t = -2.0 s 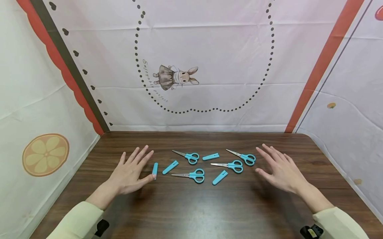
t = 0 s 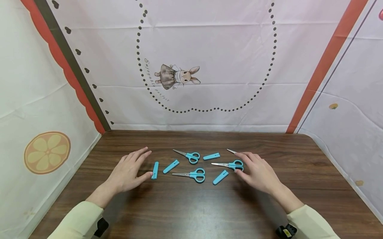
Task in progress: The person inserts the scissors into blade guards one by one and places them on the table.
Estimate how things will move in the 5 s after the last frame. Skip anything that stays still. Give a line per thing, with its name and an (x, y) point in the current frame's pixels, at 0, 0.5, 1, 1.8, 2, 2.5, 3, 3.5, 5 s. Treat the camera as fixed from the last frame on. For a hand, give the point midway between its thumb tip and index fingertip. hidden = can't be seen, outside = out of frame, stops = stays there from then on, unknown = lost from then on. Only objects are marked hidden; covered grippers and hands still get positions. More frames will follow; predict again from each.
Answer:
left hand: (149, 163) (149, 163) (151, 165) (157, 167) (156, 167) (156, 166) (154, 165) (154, 165) (154, 168)
right hand: (234, 163) (225, 167) (219, 172) (211, 172) (209, 172) (204, 173) (200, 174) (197, 174) (193, 174)

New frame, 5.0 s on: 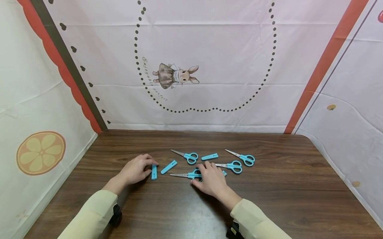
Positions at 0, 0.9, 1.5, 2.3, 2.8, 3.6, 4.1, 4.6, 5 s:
light blue blade guard: (154, 171) (156, 171) (154, 173) (152, 175) (151, 175) (150, 173) (148, 171) stops
left hand: (152, 169) (150, 171) (147, 174) (144, 176) (143, 177) (141, 175) (140, 172) stops
right hand: (192, 175) (191, 174) (191, 174) (192, 173) (193, 175) (194, 173) (195, 173) (196, 171) (198, 170)

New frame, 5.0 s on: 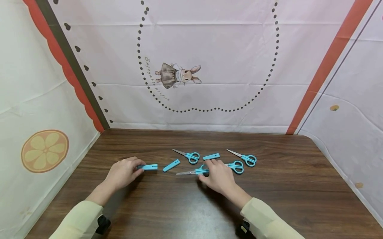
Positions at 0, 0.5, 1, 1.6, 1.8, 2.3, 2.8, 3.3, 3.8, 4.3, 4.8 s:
light blue blade guard: (148, 167) (149, 167) (150, 167) (153, 167) (156, 168) (162, 170) (167, 170) (173, 169) (179, 168) (182, 169) (183, 168)
scissors with light blue handles: (197, 171) (201, 169) (204, 168) (209, 166) (210, 166) (212, 166) (215, 165) (216, 165) (215, 167) stops
left hand: (141, 169) (141, 169) (142, 169) (146, 170) (148, 170) (154, 172) (159, 172) (166, 172) (171, 170) (175, 170) (176, 170)
right hand: (199, 169) (204, 168) (207, 166) (211, 165) (212, 165) (215, 165) (218, 165) (218, 165) (217, 166) stops

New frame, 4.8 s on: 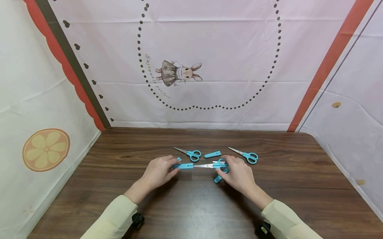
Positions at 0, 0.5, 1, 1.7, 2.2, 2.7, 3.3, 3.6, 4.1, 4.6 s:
light blue blade guard: (184, 166) (185, 167) (187, 167) (190, 167) (192, 167) stops
left hand: (177, 168) (178, 169) (180, 169) (182, 168) (184, 167) (186, 167) stops

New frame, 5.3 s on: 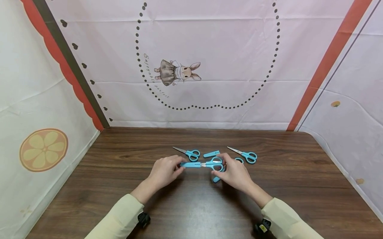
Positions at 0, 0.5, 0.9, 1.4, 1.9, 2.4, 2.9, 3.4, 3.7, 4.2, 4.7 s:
left hand: (183, 166) (184, 167) (185, 167) (186, 167) stops

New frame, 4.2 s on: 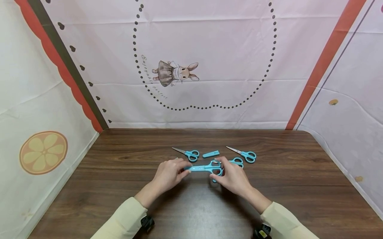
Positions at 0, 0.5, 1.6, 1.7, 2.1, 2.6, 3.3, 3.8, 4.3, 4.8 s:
light blue blade guard: (196, 169) (194, 167) (189, 170) (188, 170) (185, 171) (182, 173) (180, 174) (178, 173) stops
scissors with light blue handles: (206, 168) (204, 167) (200, 169) (199, 170) (196, 170) (193, 172) (191, 173) (190, 172) stops
left hand: (189, 170) (187, 169) (181, 172) (181, 172) (178, 173) (175, 175) (172, 176) (170, 175) (168, 177) (167, 177)
right hand: (210, 168) (209, 167) (204, 170) (203, 170) (200, 171) (198, 171) (195, 173) (194, 173) stops

